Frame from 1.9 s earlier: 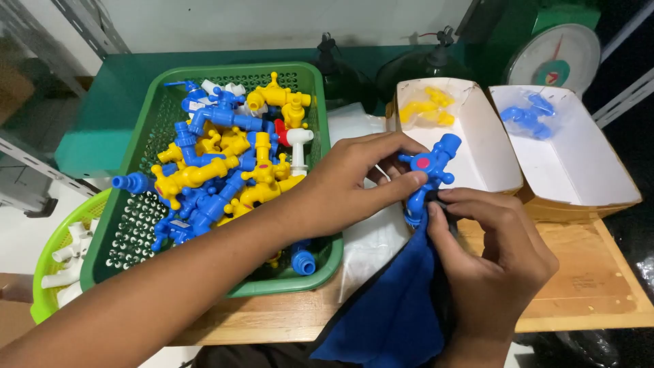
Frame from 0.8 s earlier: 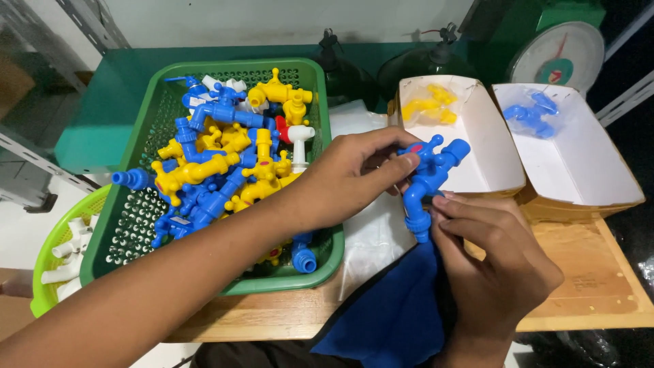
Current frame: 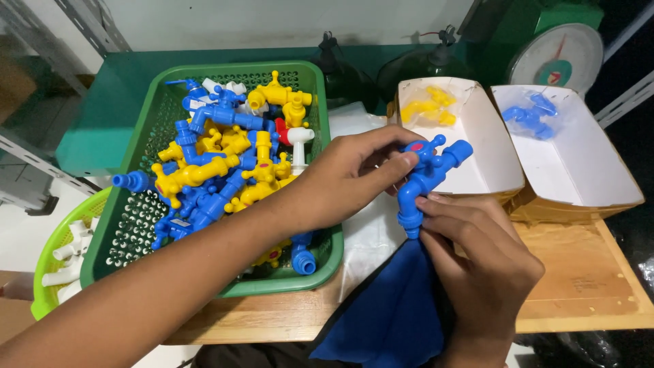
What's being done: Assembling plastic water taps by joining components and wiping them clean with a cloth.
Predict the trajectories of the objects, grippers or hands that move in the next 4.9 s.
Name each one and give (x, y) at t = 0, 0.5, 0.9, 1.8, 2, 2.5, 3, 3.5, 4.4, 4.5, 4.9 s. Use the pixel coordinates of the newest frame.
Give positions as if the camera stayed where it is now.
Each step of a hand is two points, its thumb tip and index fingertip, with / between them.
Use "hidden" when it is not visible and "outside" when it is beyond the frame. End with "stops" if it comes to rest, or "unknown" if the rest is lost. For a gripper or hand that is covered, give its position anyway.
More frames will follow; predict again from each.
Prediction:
blue plastic tap with cross handle: (427, 178) (431, 178) (437, 178) (426, 191) (433, 191) (433, 182) (439, 175) (432, 180) stops
left hand: (415, 161)/(427, 155) (418, 166)/(430, 157) (415, 157)/(446, 135) (407, 176)/(434, 154) (425, 209)/(438, 158) (422, 205)/(428, 154) (419, 208)/(432, 144) (417, 207)/(431, 147) (420, 215)/(439, 155) (422, 218)/(439, 156) (423, 219)/(441, 160)
right hand: (411, 213)/(418, 220) (426, 206)/(445, 224) (437, 201)/(448, 224) (426, 211)/(479, 226) (428, 209)/(474, 227) (455, 189)/(471, 205) (431, 193)/(435, 196) (451, 188)/(454, 183) (443, 192)/(474, 210) (450, 190)/(476, 210) (452, 189)/(474, 207)

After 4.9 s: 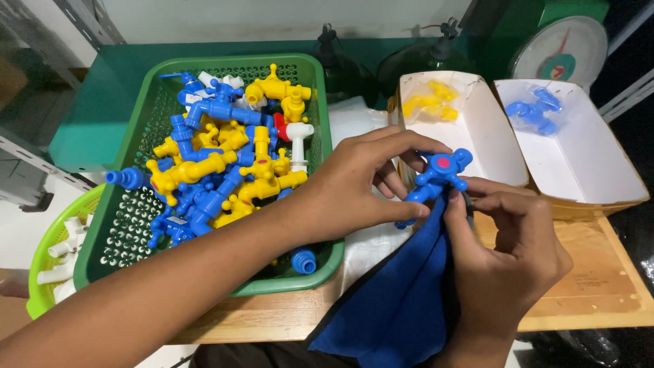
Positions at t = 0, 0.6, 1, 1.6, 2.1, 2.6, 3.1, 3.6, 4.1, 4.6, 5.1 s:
blue plastic tap with cross handle: (435, 179) (435, 178) (433, 180) (436, 176) (435, 182) (436, 184) (437, 190) (435, 185) (433, 195) (429, 192) (427, 187)
left hand: (426, 217)/(445, 157) (415, 207)/(443, 157) (411, 207)/(443, 161) (416, 196)/(438, 134) (413, 200)/(445, 148) (415, 202)/(444, 149) (416, 207)/(449, 160) (422, 210)/(451, 146) (427, 220)/(462, 147) (424, 218)/(450, 153) (425, 213)/(449, 149)
right hand: (455, 187)/(479, 206) (456, 186)/(482, 205) (451, 193)/(471, 206) (454, 193)/(475, 208) (451, 188)/(475, 214) (463, 188)/(479, 213) (466, 196)/(496, 218) (454, 198)/(484, 218) (455, 198)/(480, 203) (443, 203)/(478, 220) (438, 202)/(463, 223)

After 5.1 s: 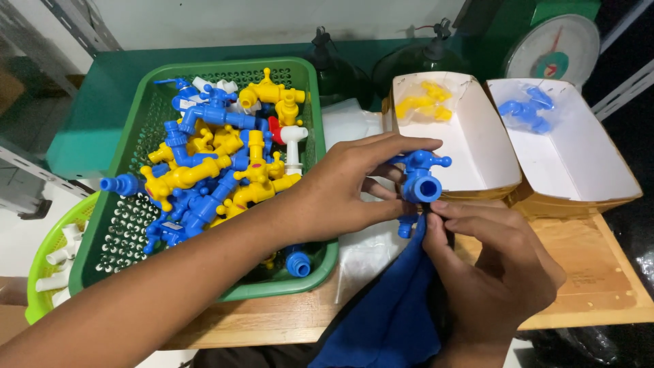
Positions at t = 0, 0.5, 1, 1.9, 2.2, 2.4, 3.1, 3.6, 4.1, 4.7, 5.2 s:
left hand: (417, 212)/(439, 147) (408, 210)/(456, 169) (417, 206)/(438, 156) (419, 220)/(447, 162) (415, 214)/(440, 157) (414, 209)/(435, 150) (415, 219)/(442, 154) (416, 215)/(440, 144) (413, 223)/(451, 156) (415, 222)/(448, 165) (412, 223)/(447, 165)
right hand: (429, 201)/(453, 221) (430, 201)/(445, 215) (419, 207)/(442, 219) (438, 194)/(454, 208) (434, 197)/(451, 213) (421, 204)/(440, 215) (436, 196)/(449, 214) stops

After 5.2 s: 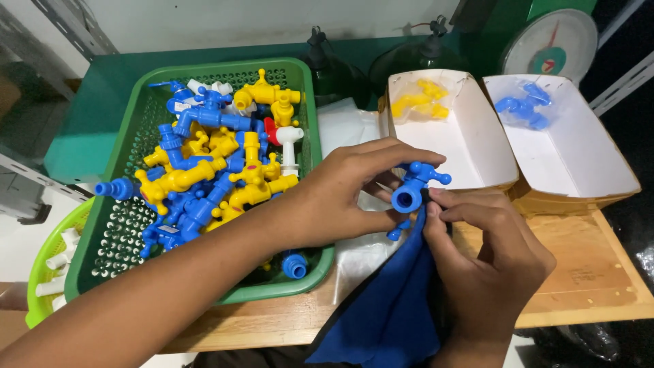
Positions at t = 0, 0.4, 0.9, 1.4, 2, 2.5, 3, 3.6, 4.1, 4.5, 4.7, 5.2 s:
blue plastic tap with cross handle: (411, 194) (410, 197) (408, 198) (415, 192) (411, 185) (404, 176) (410, 178) (419, 157) (428, 178) (421, 188) (417, 193) (431, 179)
left hand: (408, 223)/(442, 164) (405, 222)/(440, 170) (403, 222)/(437, 174) (418, 227)/(443, 157) (417, 192)/(439, 156) (417, 186)/(435, 134) (415, 181)/(435, 130) (407, 165)/(403, 136) (420, 191)/(421, 162) (404, 210)/(402, 175) (399, 221)/(423, 156) (401, 213)/(425, 138)
right hand: (429, 196)/(444, 216) (426, 197)/(439, 215) (430, 199)/(439, 215) (434, 202)/(447, 220) (429, 195)/(441, 212) (404, 215)/(416, 218) (433, 194)/(445, 214) (418, 201)/(434, 218) (419, 209)/(436, 221) (442, 192)/(456, 213) (432, 194)/(444, 213) (430, 195)/(436, 221)

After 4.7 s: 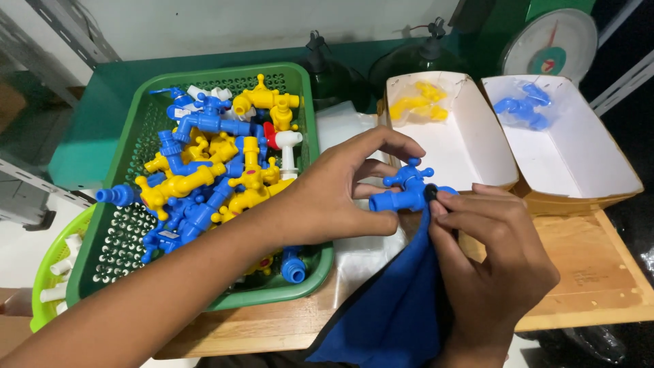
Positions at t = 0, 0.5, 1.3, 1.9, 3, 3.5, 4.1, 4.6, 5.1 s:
blue plastic tap with cross handle: (414, 195) (428, 181) (432, 170) (427, 169) (433, 182) (433, 187) (440, 187) (434, 189) (430, 181)
left hand: (396, 224)/(419, 159) (398, 216)/(421, 140) (415, 218)/(407, 153) (419, 227)/(402, 148) (424, 246)/(418, 154) (423, 249)/(421, 161) (419, 234)/(413, 163) (419, 240)/(426, 166) (408, 227)/(424, 167)
right hand: (428, 197)/(441, 215) (427, 197)/(433, 224) (424, 200)/(434, 204) (435, 188)/(438, 195) (450, 191)/(450, 201) (455, 194)/(449, 200) (458, 185)/(464, 199) (448, 189)/(453, 201) (440, 189)/(462, 205)

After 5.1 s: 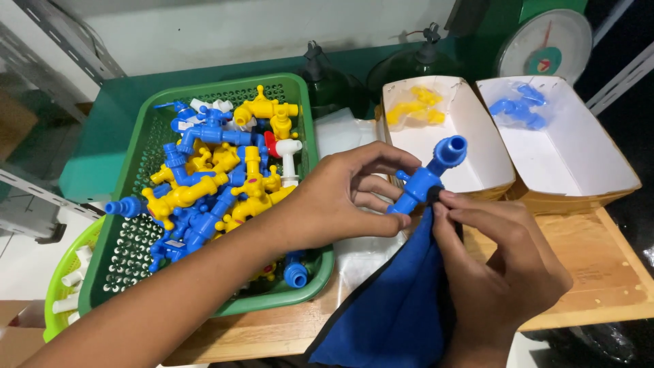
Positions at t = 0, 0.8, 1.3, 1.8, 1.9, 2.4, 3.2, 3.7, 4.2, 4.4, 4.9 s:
blue plastic tap with cross handle: (424, 184) (420, 179) (420, 180) (411, 181) (411, 186) (407, 184) (410, 190) (414, 190) (411, 189) (408, 184) (411, 198)
left hand: (405, 229)/(419, 170) (405, 207)/(418, 171) (409, 207)/(426, 160) (408, 211)/(418, 165) (409, 215)/(417, 171) (411, 214)/(406, 175) (416, 219)/(410, 182) (416, 212)/(423, 181) (414, 212)/(400, 181) (413, 205)/(395, 172) (415, 221)/(415, 188)
right hand: (434, 191)/(455, 206) (415, 204)/(431, 218) (430, 191)/(448, 215) (424, 192)/(440, 212) (429, 189)/(447, 213) (419, 196)/(433, 219) (421, 196)/(439, 216) (428, 196)/(443, 221) (425, 193)/(440, 221) (422, 196)/(437, 220) (433, 192)/(447, 220)

